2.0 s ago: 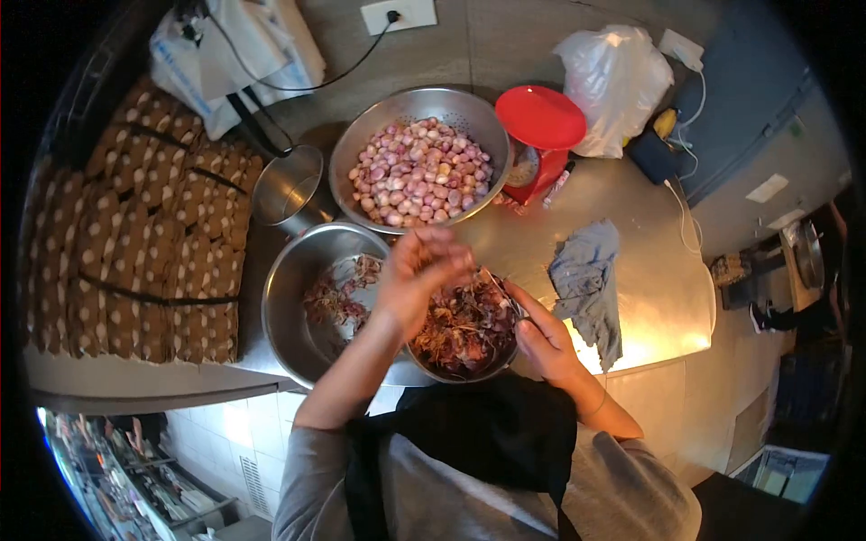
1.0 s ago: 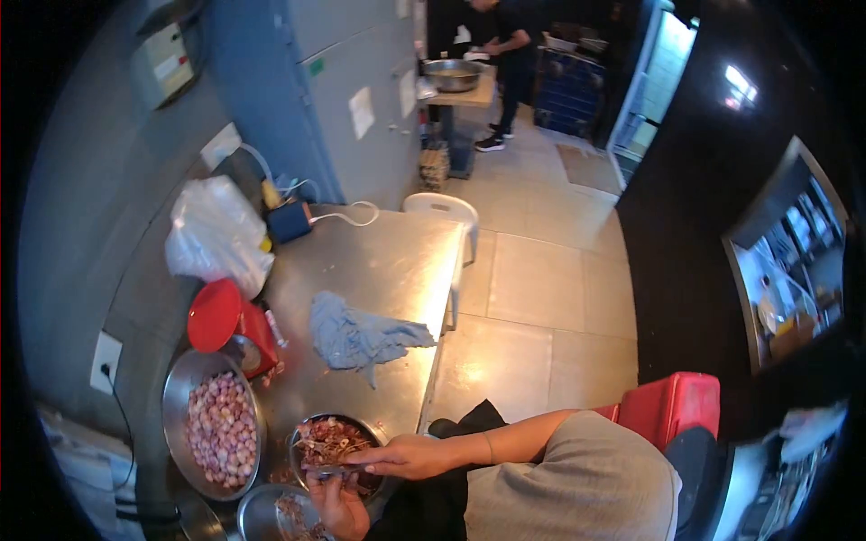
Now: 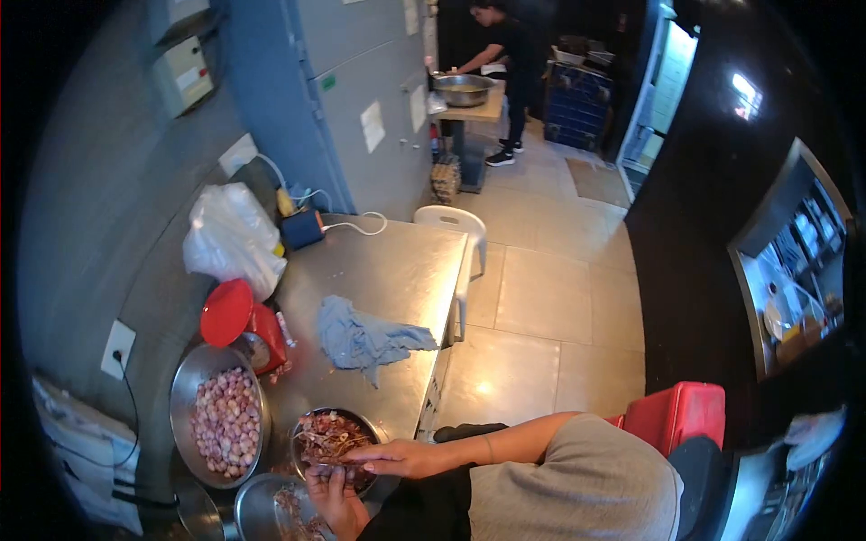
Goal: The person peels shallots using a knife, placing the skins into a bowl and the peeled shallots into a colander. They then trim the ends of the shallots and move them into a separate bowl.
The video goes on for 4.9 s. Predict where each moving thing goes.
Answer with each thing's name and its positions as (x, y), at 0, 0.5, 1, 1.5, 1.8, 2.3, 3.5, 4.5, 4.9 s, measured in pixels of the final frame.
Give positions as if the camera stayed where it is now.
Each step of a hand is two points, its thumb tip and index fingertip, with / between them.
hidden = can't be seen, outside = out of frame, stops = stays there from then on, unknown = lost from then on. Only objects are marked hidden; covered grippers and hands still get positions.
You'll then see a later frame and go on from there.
small kitchen knife: (340, 460) (329, 445) (317, 428) (310, 432) (311, 431) (311, 420) (315, 443) (313, 443) (306, 423)
left hand: (337, 474)/(323, 461) (329, 461)/(312, 457) (309, 450)/(296, 445) (313, 437)/(297, 435) (312, 434)/(301, 440) (314, 440)/(300, 439) (314, 446)/(292, 448) (316, 446)/(296, 456) (296, 450)/(281, 455)
right hand: (369, 470)/(346, 457) (354, 444)/(332, 438) (334, 423)/(314, 422) (330, 422)/(304, 420) (327, 422)/(307, 423) (325, 415)/(310, 416) (332, 438)/(305, 432) (329, 437)/(312, 437) (324, 420)/(312, 425)

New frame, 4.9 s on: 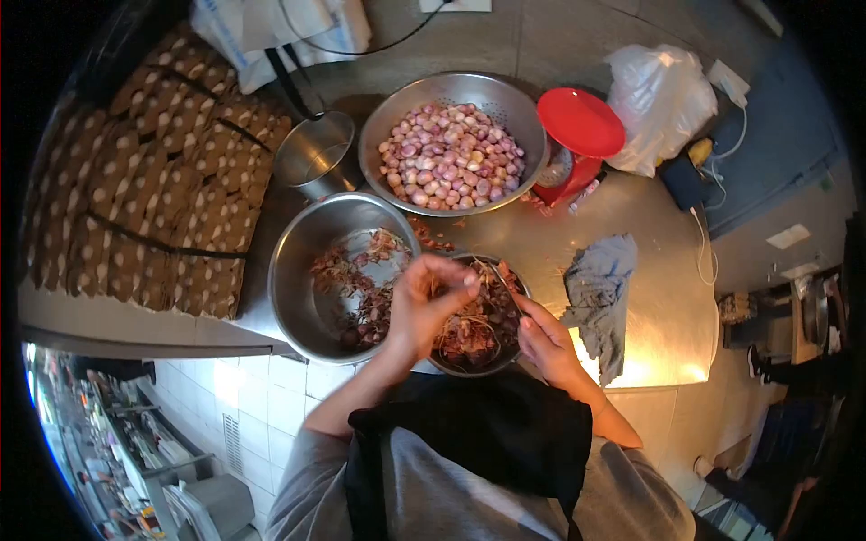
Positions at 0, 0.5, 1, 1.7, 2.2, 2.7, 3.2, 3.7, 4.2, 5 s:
small kitchen knife: (511, 293) (499, 311) (497, 308) (492, 315) (482, 317) (499, 312) (493, 328) (492, 320) (499, 323) (507, 319)
pink shallot: hidden hidden hidden (418, 293) (485, 331) (476, 305) (474, 317) (487, 329) (480, 316) (479, 318)
left hand: (471, 291)/(456, 272) (375, 197)/(372, 173) (373, 310)/(382, 302) (409, 288)/(413, 272) (484, 337)/(481, 323) (462, 312)/(472, 292) (465, 306)/(469, 291) (481, 330)/(480, 317) (470, 316)/(477, 302) (470, 322)/(477, 305)
right hand: (525, 322)/(509, 298) (511, 332)/(497, 309) (509, 331)/(495, 305) (506, 343)/(492, 314) (501, 342)/(499, 304) (512, 339)/(503, 307) (509, 352)/(505, 315) (505, 343)/(503, 304) (513, 350)/(505, 310) (517, 340)/(504, 307)

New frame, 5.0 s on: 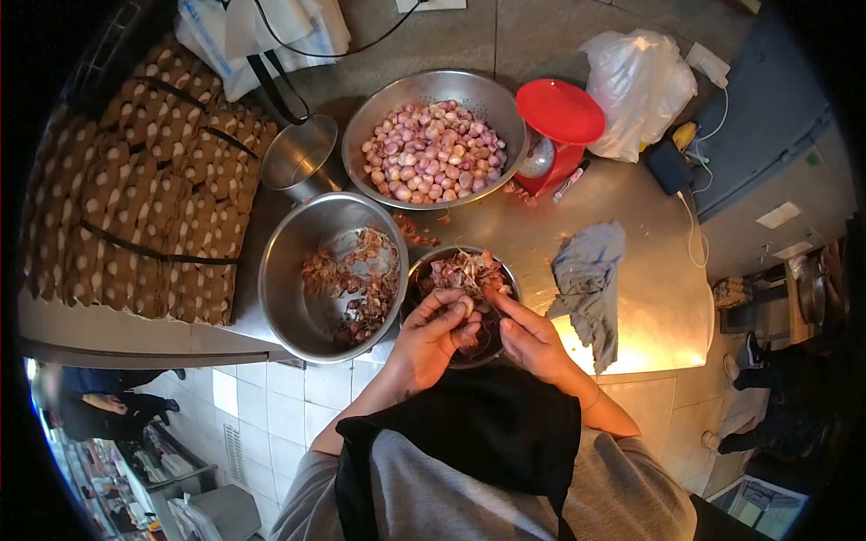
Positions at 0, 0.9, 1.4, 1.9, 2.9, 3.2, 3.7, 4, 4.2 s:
small kitchen knife: (492, 306) (475, 315) (496, 302) (490, 309) (499, 280) (492, 265) (493, 290) (473, 296) (486, 298)
pink shallot: (464, 306) (463, 315) (475, 306) (473, 297) (485, 287) (478, 272) (469, 281) (462, 301) (468, 294)
left hand: (455, 310)/(461, 293) (471, 322)/(460, 301) (471, 321)/(470, 296) (462, 311)/(462, 288) (477, 296)/(479, 279) (467, 277)/(470, 260) (461, 285)/(464, 270) (457, 297)/(461, 284) (459, 298)/(463, 285)
right hand: (504, 326)/(488, 294) (491, 338)/(484, 297) (504, 317)/(492, 294) (500, 327)/(489, 301) (515, 302)/(499, 281) (514, 283)/(492, 268) (504, 305)/(488, 279) (495, 320)/(484, 287) (501, 321)/(486, 298)

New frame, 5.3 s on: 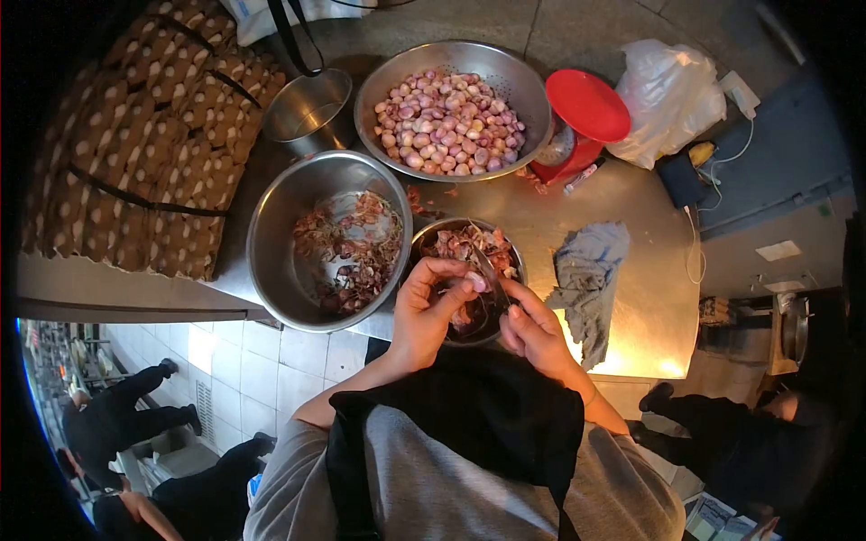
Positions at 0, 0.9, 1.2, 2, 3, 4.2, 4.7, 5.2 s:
small kitchen knife: (492, 281) (492, 290) (484, 282) (509, 274) (484, 290) (497, 276) (492, 285) (504, 269)
right hand: (514, 309)/(497, 282) (505, 314)/(499, 272) (502, 310)/(499, 271) (516, 297)/(512, 260) (500, 315)/(494, 281) (509, 301)/(505, 266) (502, 309)/(501, 268) (513, 290)/(508, 261)

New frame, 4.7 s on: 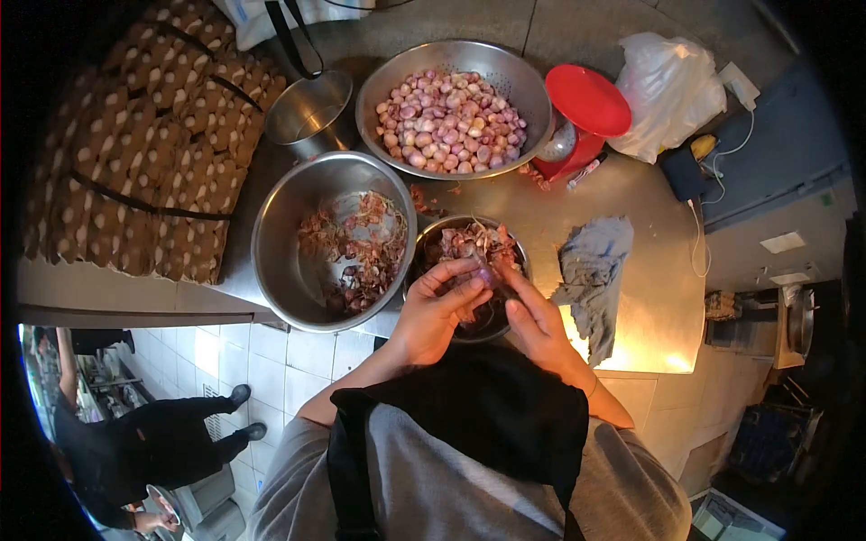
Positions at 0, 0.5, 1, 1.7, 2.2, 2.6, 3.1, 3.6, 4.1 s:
small kitchen knife: (497, 281) (509, 265) (503, 276) (507, 296) (499, 284) (502, 276) (490, 273) stops
pink shallot: (483, 277) (484, 278) (483, 279) (469, 280) (461, 276) (476, 281) hidden hidden hidden
left hand: (472, 282)/(475, 266) (470, 282)/(478, 264) (468, 282)/(470, 263) (468, 285)/(473, 265) (478, 286)/(468, 271) (467, 287)/(459, 267) (381, 107)/(384, 82) (355, 265)/(352, 239) (351, 299)/(347, 287)
right hand: (507, 305)/(505, 264) (518, 286)/(512, 257) (514, 299)/(500, 271) (515, 319)/(500, 287) (518, 319)/(513, 280) (518, 294)/(499, 270) (507, 300)/(490, 277) (504, 297)/(482, 284) (504, 294)/(480, 283)

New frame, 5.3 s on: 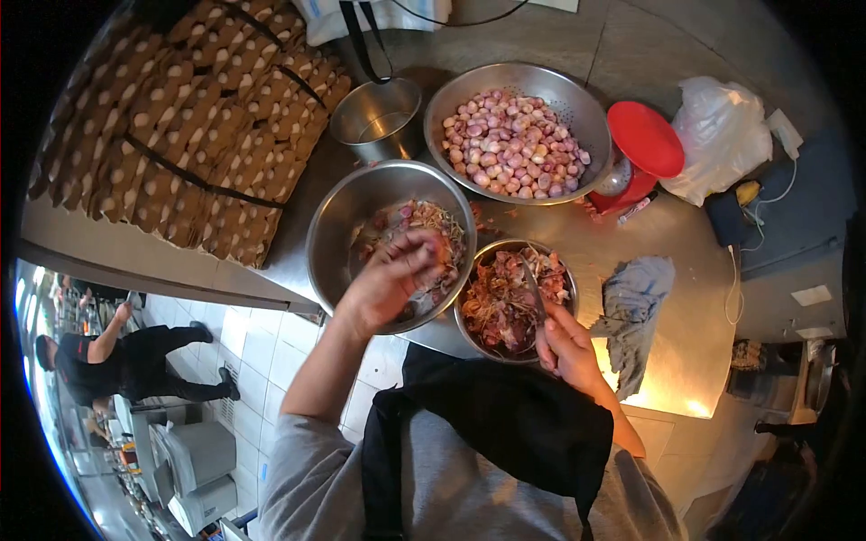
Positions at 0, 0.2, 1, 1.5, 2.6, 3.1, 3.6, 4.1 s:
small kitchen knife: (537, 302) (541, 309) (532, 313) (554, 289) (554, 292) (567, 287) (553, 297) (532, 319)
reddish shallot with papery skin: (434, 249) (486, 274) (521, 305) (535, 311) (526, 302) (526, 300) (523, 289) (514, 290)
left hand: (423, 251)/(433, 234) (473, 275)/(484, 258) (517, 305)/(512, 288) (535, 326)/(528, 307) (520, 312)/(515, 291) (516, 301)/(519, 283) (507, 288)/(518, 272) (506, 291)/(513, 273)
right hand: (549, 322)/(532, 298) (546, 330)/(538, 294) (542, 343)/(550, 301) (570, 313)/(556, 310) (570, 316)/(549, 308) (580, 305)/(564, 296) (561, 327)/(553, 290) (542, 350)/(547, 309)

